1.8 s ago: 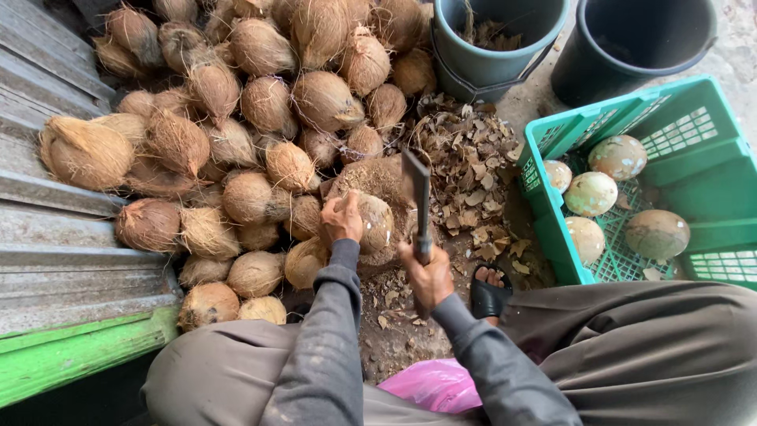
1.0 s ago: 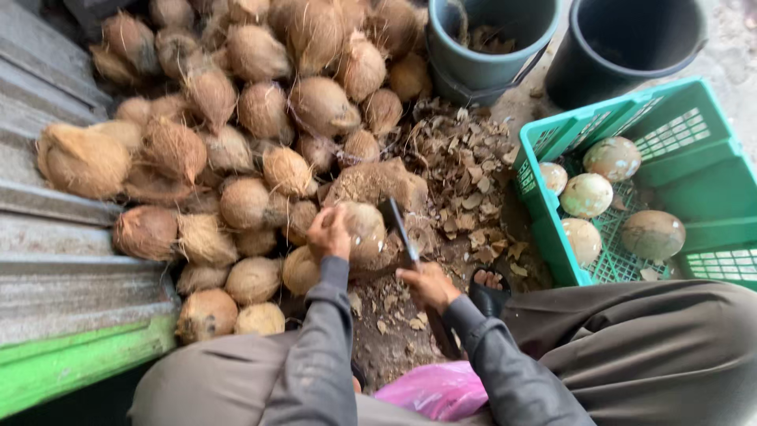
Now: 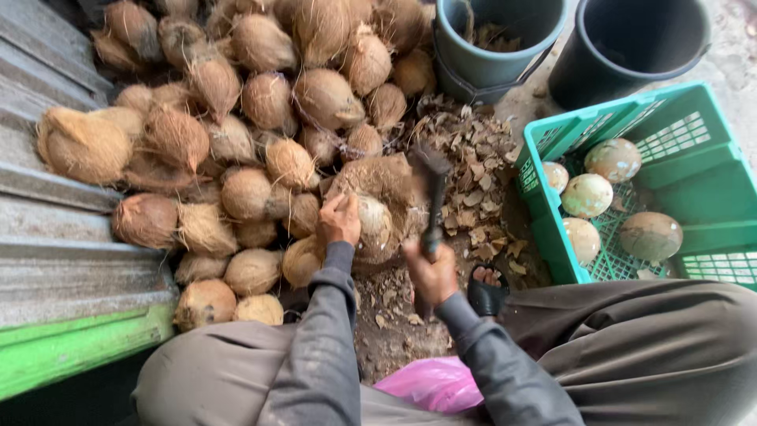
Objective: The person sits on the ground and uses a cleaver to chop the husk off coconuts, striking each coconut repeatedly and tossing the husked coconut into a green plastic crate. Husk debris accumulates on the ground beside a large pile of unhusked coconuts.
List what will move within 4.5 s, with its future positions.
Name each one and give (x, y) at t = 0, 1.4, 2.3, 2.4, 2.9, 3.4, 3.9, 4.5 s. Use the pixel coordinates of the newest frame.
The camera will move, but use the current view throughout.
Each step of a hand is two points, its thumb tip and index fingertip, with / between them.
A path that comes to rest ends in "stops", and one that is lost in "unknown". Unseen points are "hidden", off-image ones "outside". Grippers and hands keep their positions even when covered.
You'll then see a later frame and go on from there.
cleaver with dark handle: (432, 231) (407, 246) (417, 250) (414, 247) (415, 238) (412, 250) (401, 246) (425, 233)
left hand: (354, 193)/(343, 195) (340, 204)/(330, 202) (337, 194)/(323, 194) (336, 199)/(316, 209) (341, 191)/(337, 201) (348, 195)/(337, 201) (343, 196)/(334, 201) (353, 200)/(341, 201)
right hand: (407, 247)/(414, 263) (399, 261)/(407, 273) (414, 267)/(425, 268) (411, 268)/(422, 270) (400, 253)/(408, 264) (399, 257)/(409, 265) (395, 263)/(401, 272) (406, 256)/(413, 267)

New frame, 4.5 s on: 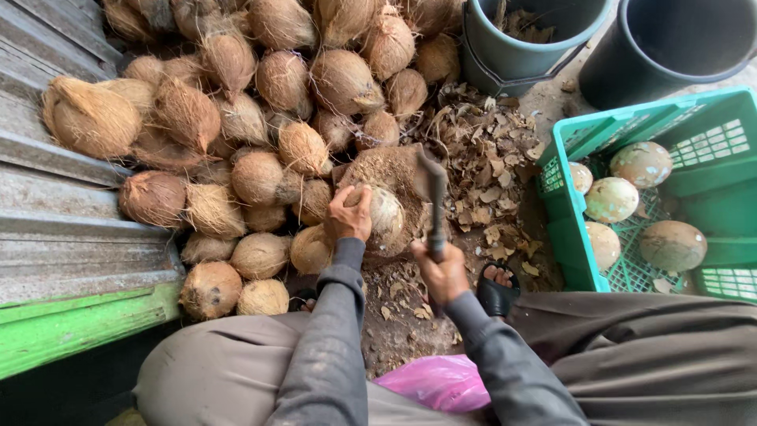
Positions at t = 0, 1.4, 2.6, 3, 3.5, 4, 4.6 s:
cleaver with dark handle: (436, 227) (434, 227) (434, 225) (440, 224) (437, 231) (416, 246) (430, 224)
left hand: (365, 188)/(352, 188) (360, 193)/(349, 190) (376, 181)/(344, 180) (365, 191)/(352, 190) (356, 181)/(352, 193) (355, 181)/(350, 195) (348, 181)/(347, 194)

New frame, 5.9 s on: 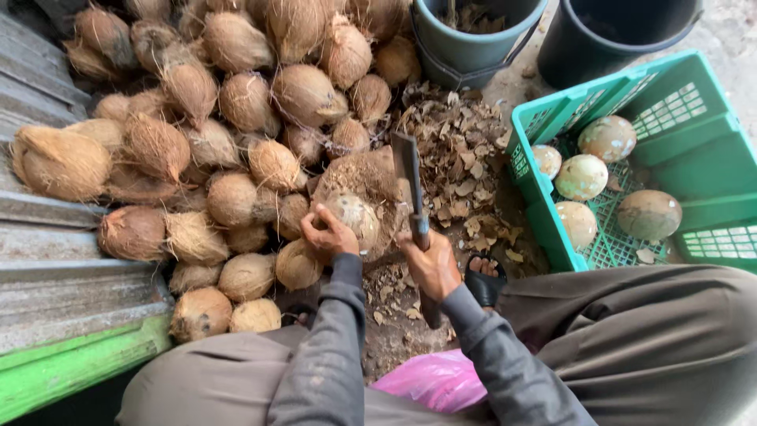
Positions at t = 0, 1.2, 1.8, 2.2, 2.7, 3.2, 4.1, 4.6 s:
cleaver with dark handle: (418, 217) (419, 215) (401, 236) (398, 240) (417, 221) (401, 239) (405, 227) (401, 246)
left hand: (318, 204)/(319, 215) (360, 206)/(322, 190) (349, 199)/(319, 205) (350, 202)/(321, 200) (350, 212)/(323, 202) (346, 213)/(322, 201) (328, 199)/(319, 202) (331, 200)/(325, 199)
right hand: (401, 244)/(409, 256) (406, 235)/(416, 245) (390, 253)/(398, 263) (391, 259)/(400, 266) (399, 245)/(406, 256) (396, 266)/(405, 272) (394, 248)/(404, 259) (389, 255)/(397, 262)

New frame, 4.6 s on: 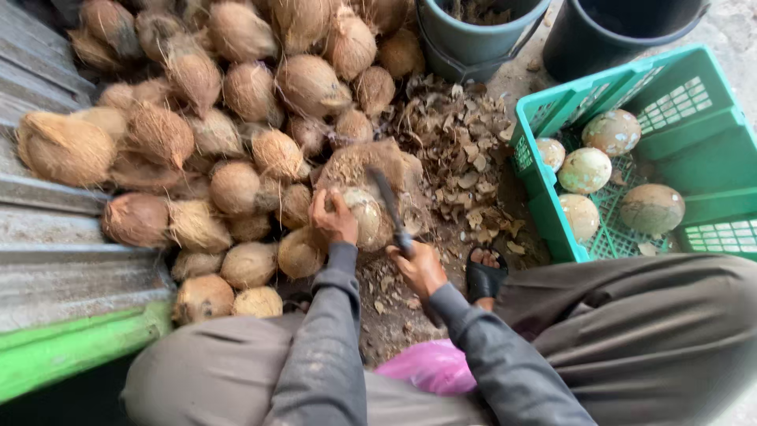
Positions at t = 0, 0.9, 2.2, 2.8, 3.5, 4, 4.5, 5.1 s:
cleaver with dark handle: (402, 238) (392, 237) (395, 233) (409, 227) (410, 204) (419, 202) (408, 215) (413, 220)
left hand: (333, 191)/(326, 191) (332, 195)/(324, 196) (333, 192)/(327, 193) (331, 191)/(324, 189) (356, 204)/(321, 185) (331, 187)/(324, 190) (333, 188)/(323, 191) (335, 181)/(322, 183)
right hand: (390, 246)/(398, 253) (387, 249)/(394, 256) (388, 245)/(395, 258) (398, 253)/(413, 255) (404, 231)/(409, 223) (402, 230)/(409, 240) (393, 236)/(399, 245) (396, 236)/(404, 244)

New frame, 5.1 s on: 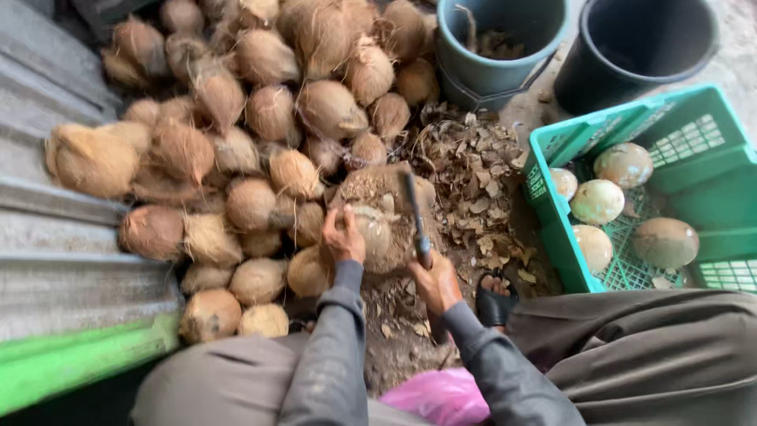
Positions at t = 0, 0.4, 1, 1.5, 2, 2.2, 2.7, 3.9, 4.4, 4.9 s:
cleaver with dark handle: (422, 244) (420, 246) (424, 240) (433, 231) (414, 246) (420, 250) (425, 255) (423, 251) (414, 256) (411, 255)
left hand: (346, 201)/(334, 203) (344, 201)/(331, 205) (340, 211)/(331, 216) (368, 220)/(336, 208) (353, 212)/(341, 223) (362, 213)/(340, 219) (361, 209)/(343, 202) (358, 209)/(339, 208) stops
right hand: (406, 259)/(413, 267) (406, 259)/(415, 269) (401, 266)/(406, 277) (414, 247)/(421, 248) (405, 263)/(414, 269) (412, 262)/(419, 266) (414, 272)/(427, 281) (409, 267)/(422, 279) (404, 267)/(414, 280) (399, 271)/(404, 279)

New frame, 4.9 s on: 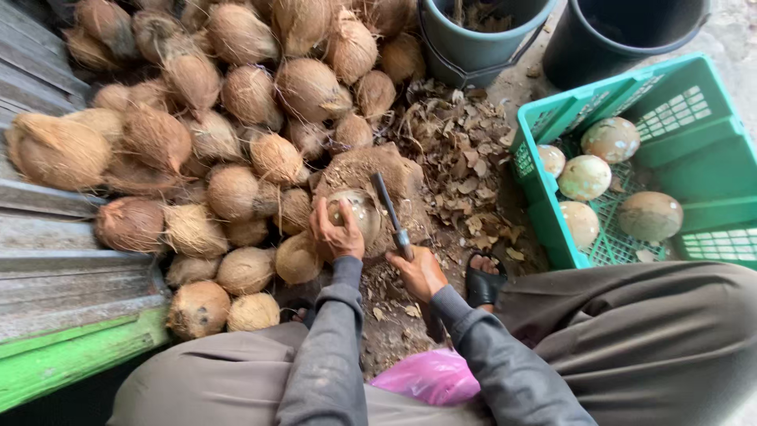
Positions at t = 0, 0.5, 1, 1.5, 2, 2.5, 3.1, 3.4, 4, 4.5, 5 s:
cleaver with dark handle: (400, 237) (409, 235) (428, 205) (416, 219) (419, 218) (414, 227) (404, 237) (412, 228) (403, 241) (414, 229) (401, 233)
left hand: (341, 197)/(321, 192) (351, 200)/(316, 193) (336, 197)/(316, 199) (343, 190)/(324, 198) (334, 192)/(331, 205) (331, 192)/(329, 205) (327, 194)/(329, 209) (324, 197)/(327, 211) (325, 199)/(326, 212) (345, 192)/(323, 190) (329, 191)/(336, 202)
right hand: (389, 253)/(394, 261) (399, 254)/(410, 259) (414, 231)/(422, 228) (403, 245)/(410, 247) (403, 243)/(414, 256) (402, 247)/(410, 257) (396, 251)/(402, 262) (398, 249)/(401, 256) (392, 258)/(400, 267) (404, 250)/(412, 251) (395, 250)/(404, 262)

